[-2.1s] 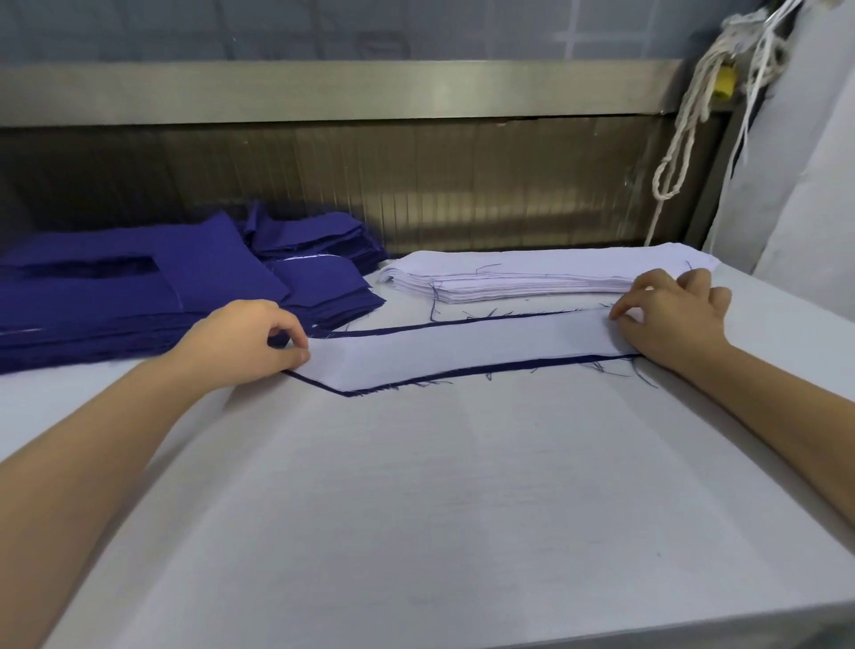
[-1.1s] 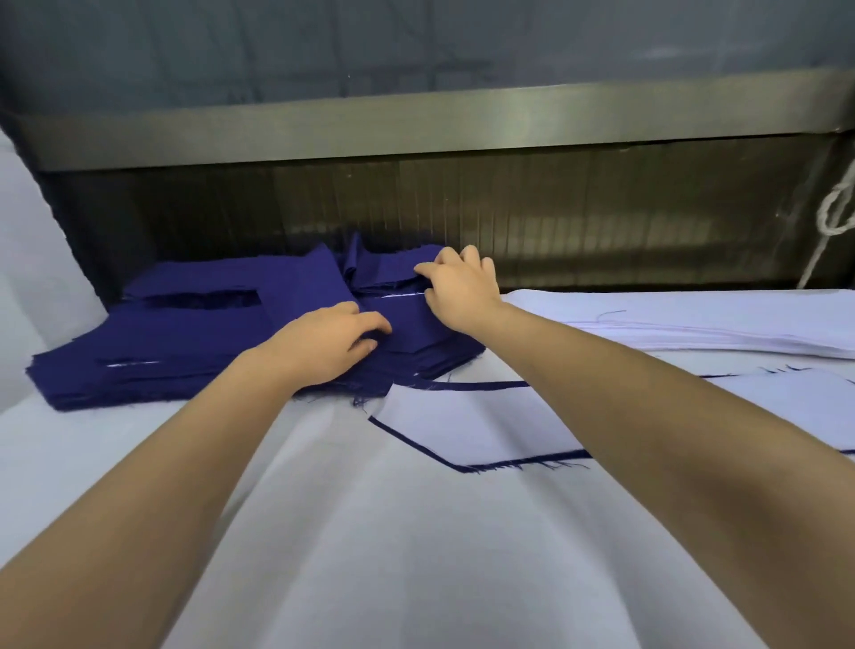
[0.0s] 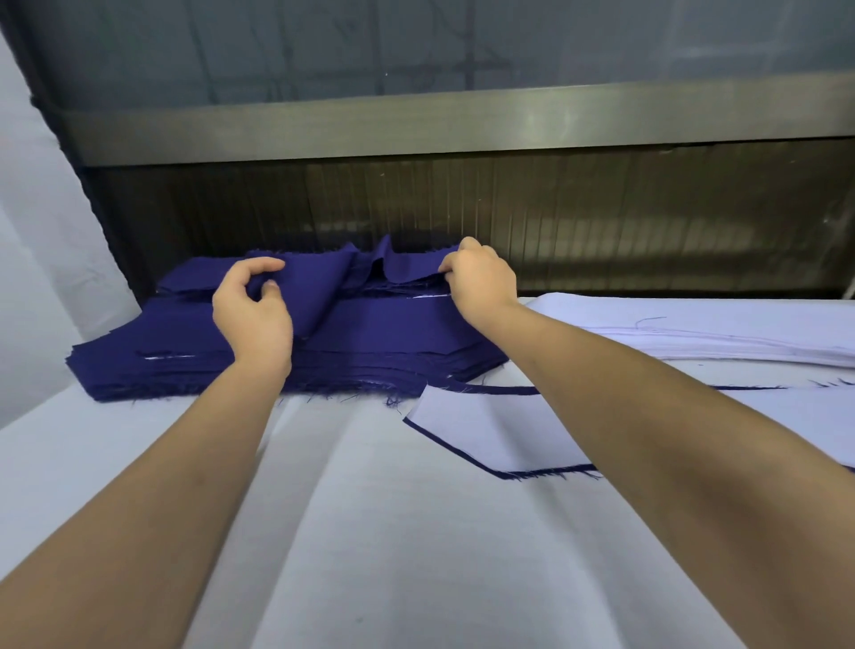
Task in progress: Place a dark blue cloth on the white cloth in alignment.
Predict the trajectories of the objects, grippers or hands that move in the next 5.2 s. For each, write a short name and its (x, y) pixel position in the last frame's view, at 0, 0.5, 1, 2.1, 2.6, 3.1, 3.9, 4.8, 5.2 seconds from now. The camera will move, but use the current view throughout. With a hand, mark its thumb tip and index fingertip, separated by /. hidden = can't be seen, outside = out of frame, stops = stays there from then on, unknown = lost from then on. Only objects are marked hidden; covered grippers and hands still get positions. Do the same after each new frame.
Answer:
dark blue cloth strip: (327, 274) (337, 268) (486, 300) (638, 424) (657, 426) (652, 425) (657, 423) (658, 425) (667, 423)
left hand: (265, 284)/(278, 259) (253, 291)/(256, 245) (305, 289)/(324, 242) (432, 384)/(451, 351) (458, 400)/(479, 357) (462, 403)/(474, 367) (458, 407)/(463, 377) (460, 387)/(479, 339) (469, 394)/(483, 349)
right hand: (457, 268)/(442, 259) (483, 248)/(471, 244) (667, 301)/(673, 291) outside outside outside outside outside outside

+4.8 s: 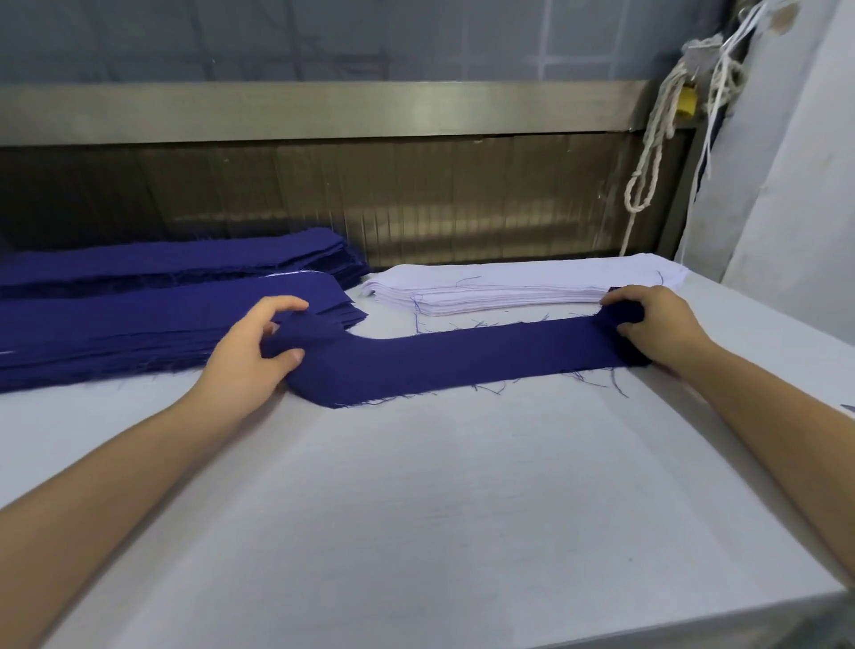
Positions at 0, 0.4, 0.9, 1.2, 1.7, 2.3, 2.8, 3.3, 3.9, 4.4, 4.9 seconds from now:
dark blue cloth strip: hidden hidden hidden (410, 335) (216, 328) hidden hidden hidden hidden hidden hidden
white cloth strip: hidden hidden hidden (406, 331) (254, 318) hidden hidden hidden hidden hidden hidden
dark blue cloth strip: (461, 357) (468, 355) (460, 352) (394, 302) (186, 290) (148, 305) stops
dark blue cloth strip: (176, 256) (176, 256) (176, 256) (176, 256) (176, 256) (176, 256) (176, 256) (176, 256) (181, 250) (183, 250) (191, 242)
left hand: (298, 347)/(308, 303) (303, 350)/(314, 311) (300, 334)/(298, 303) (226, 305)/(209, 266) outside outside (54, 291)/(32, 266) (154, 263)/(153, 253) (177, 264)/(177, 254) (185, 263)/(179, 259) (180, 251)/(190, 244)
right hand: (633, 325)/(604, 301) (622, 317)/(600, 301) (623, 304)/(601, 302) (568, 273)/(550, 261) (369, 270)/(355, 258) (339, 294)/(332, 276) (318, 263)/(308, 239) (292, 252)/(284, 249) (271, 232)/(273, 234) (267, 227)/(267, 225) (259, 219)/(262, 219)

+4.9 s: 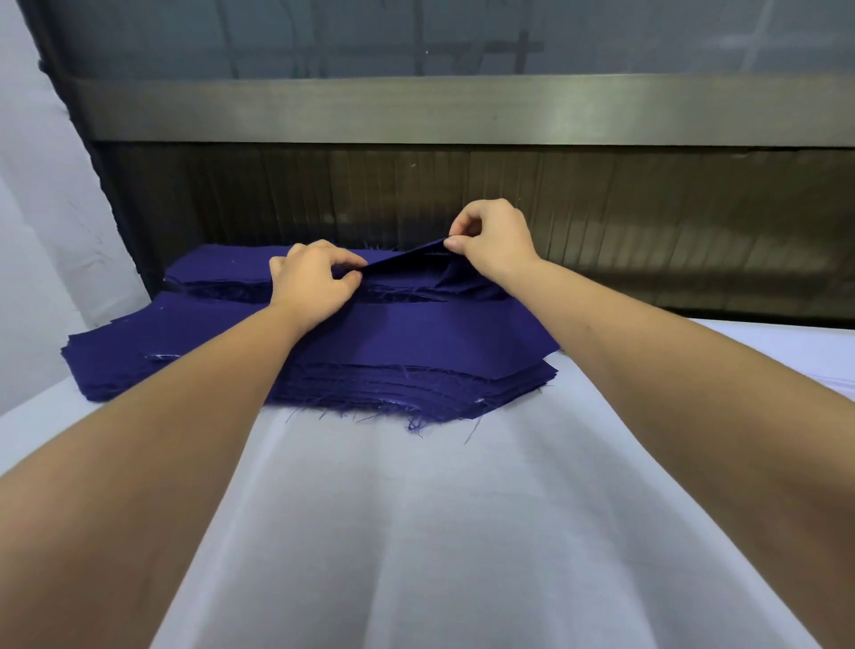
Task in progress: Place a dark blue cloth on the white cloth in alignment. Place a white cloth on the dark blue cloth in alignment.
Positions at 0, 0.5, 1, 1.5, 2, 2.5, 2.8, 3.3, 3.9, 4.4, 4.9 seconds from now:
dark blue cloth strip: (374, 258) (387, 257) (499, 332) (643, 443) (696, 467) (686, 448) (709, 452) (689, 467) stops
white cloth strip: (782, 344) (782, 344) (782, 344) (782, 344) (782, 344) (782, 344) (782, 344) (782, 344) (833, 357) (840, 355) (698, 334)
left hand: (356, 263)/(365, 255) (297, 260)/(295, 252) (361, 320)/(374, 307) (436, 420)/(453, 421) (522, 456)/(504, 459) (543, 454)/(555, 415) (559, 447)/(579, 412) (593, 396)/(589, 386) (610, 307)/(611, 283) (616, 288)/(620, 291) (550, 253)/(555, 282)
right hand: (445, 237)/(450, 237) (542, 223)/(540, 228) (760, 314)/(770, 318) outside outside outside (830, 400)/(800, 373) (644, 338)/(629, 339) (648, 324)/(643, 332) (671, 317)/(658, 300) (765, 336)/(726, 324)

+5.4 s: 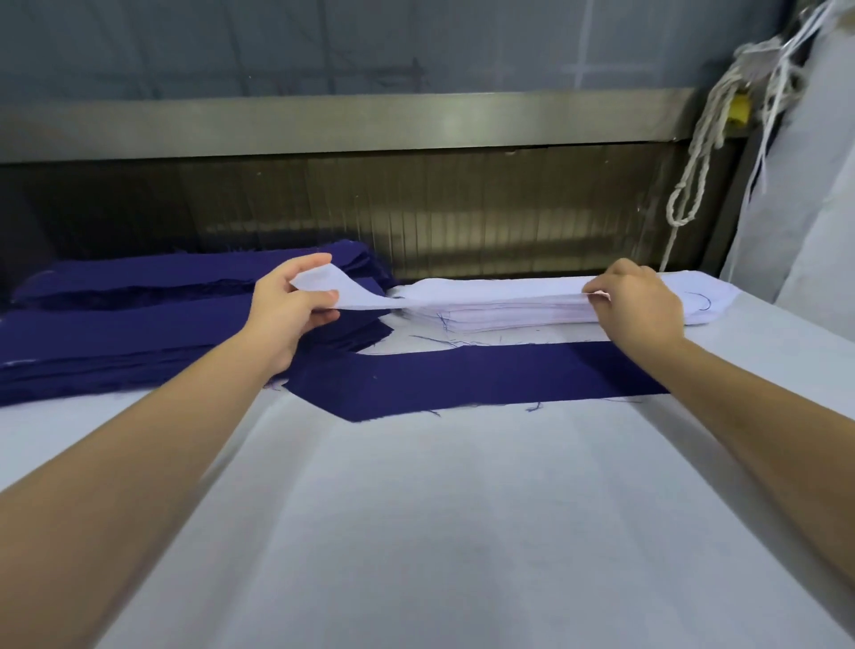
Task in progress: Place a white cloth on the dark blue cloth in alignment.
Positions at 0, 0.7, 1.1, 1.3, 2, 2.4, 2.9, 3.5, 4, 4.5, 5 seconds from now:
white cloth strip: (474, 294) (478, 373) (486, 371) (489, 358) (491, 373) (494, 372) (495, 372) (505, 378) stops
white cloth strip: (534, 285) (534, 285) (534, 285) (534, 285) (534, 285) (534, 285) (534, 285) (534, 285) (534, 285) (554, 263) (531, 258)
left hand: (335, 297)/(333, 257) (323, 344)/(332, 334) (317, 356)/(339, 346) (316, 344)/(334, 336) (333, 377)/(344, 363) (332, 380)/(346, 365) (327, 381)/(343, 363) (356, 322)/(358, 318) (425, 288)/(427, 277) (426, 278)/(427, 276) (418, 270)/(422, 274)
right hand: (601, 290)/(590, 285) (666, 350)/(632, 341) (653, 341)/(636, 329) (668, 345)/(649, 317) (671, 352)/(644, 339) (681, 348)/(646, 338) (670, 353)/(641, 350) (524, 294)/(516, 283) (491, 287)/(470, 281) (482, 280)/(484, 282) (470, 271)/(470, 272)

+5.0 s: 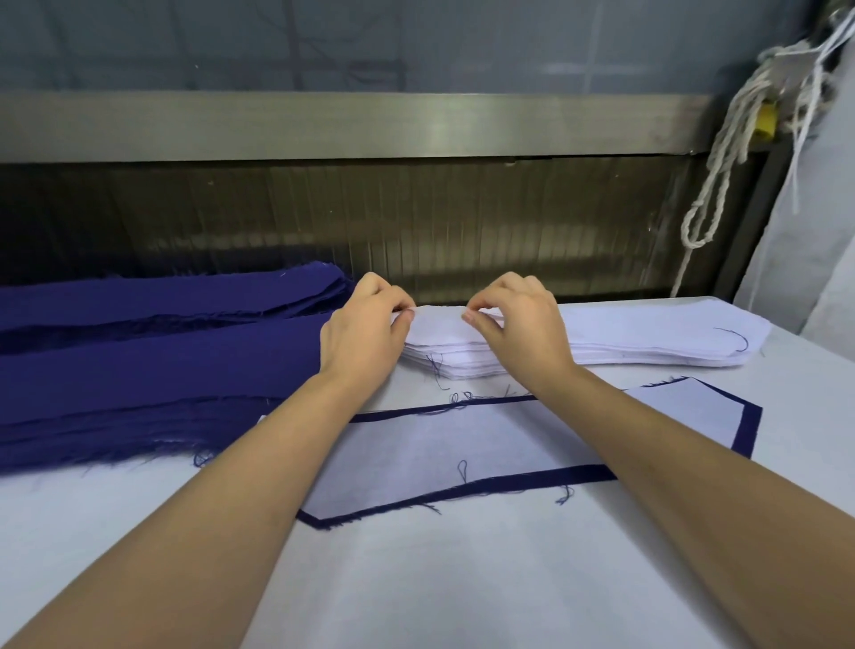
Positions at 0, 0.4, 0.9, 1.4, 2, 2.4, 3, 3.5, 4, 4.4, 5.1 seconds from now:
white cloth strip: (577, 322) (520, 319) (505, 330) (488, 399) (494, 430) (503, 434) (502, 432) stops
left hand: (404, 303)/(409, 307) (389, 287)/(394, 294) (335, 300)/(340, 336) (301, 409)/(308, 395) (279, 430)/(304, 417) (288, 437)/(307, 432) (286, 443)/(313, 441) (273, 439)/(304, 437) (278, 451)/(307, 451) (276, 449)/(308, 447) (287, 432)/(300, 429)
right hand: (467, 304)/(467, 305) (550, 307)/(526, 296) (639, 325)/(622, 320) (693, 387)/(655, 379) (678, 387)/(668, 380) (713, 388)/(689, 374) (727, 379)/(685, 379) (717, 393)/(677, 391) (736, 402)/(678, 391) (718, 401)/(681, 398) (699, 394)/(684, 392)

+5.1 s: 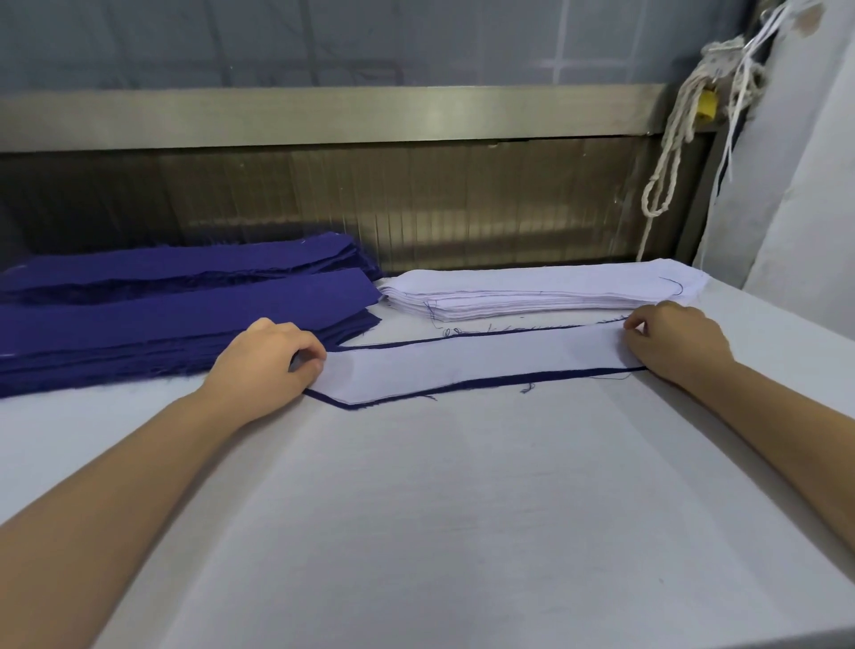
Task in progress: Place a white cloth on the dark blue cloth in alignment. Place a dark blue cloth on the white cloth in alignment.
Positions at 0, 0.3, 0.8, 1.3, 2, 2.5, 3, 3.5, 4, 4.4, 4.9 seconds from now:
white cloth strip: (478, 357) (447, 368) (447, 368) (447, 368) (447, 368) (447, 368) (447, 368) (447, 368) (447, 368) (447, 368) hidden
dark blue cloth strip: (184, 262) (184, 262) (184, 262) (156, 251) (226, 242) (338, 269) (457, 310) (467, 337) (479, 339) (485, 357) (486, 357)
left hand: (317, 354)/(326, 354) (292, 303)/(299, 299) (253, 270)/(251, 251) (274, 268)/(266, 250) (233, 259)/(237, 251) (251, 287)/(259, 278) (322, 325)/(326, 323) (293, 340)/(323, 329) (298, 354)/(323, 345) (293, 380)/(326, 376) (299, 378)/(329, 376)
right hand: (638, 325)/(630, 327) (548, 303)/(541, 303) (344, 254)/(330, 236) (315, 243)/(310, 242) (352, 231)/(343, 229) (499, 274)/(497, 272) (594, 294)/(594, 301) (612, 330)/(600, 319) (641, 316)/(618, 304) (654, 328)/(629, 324) (673, 323)/(637, 320)

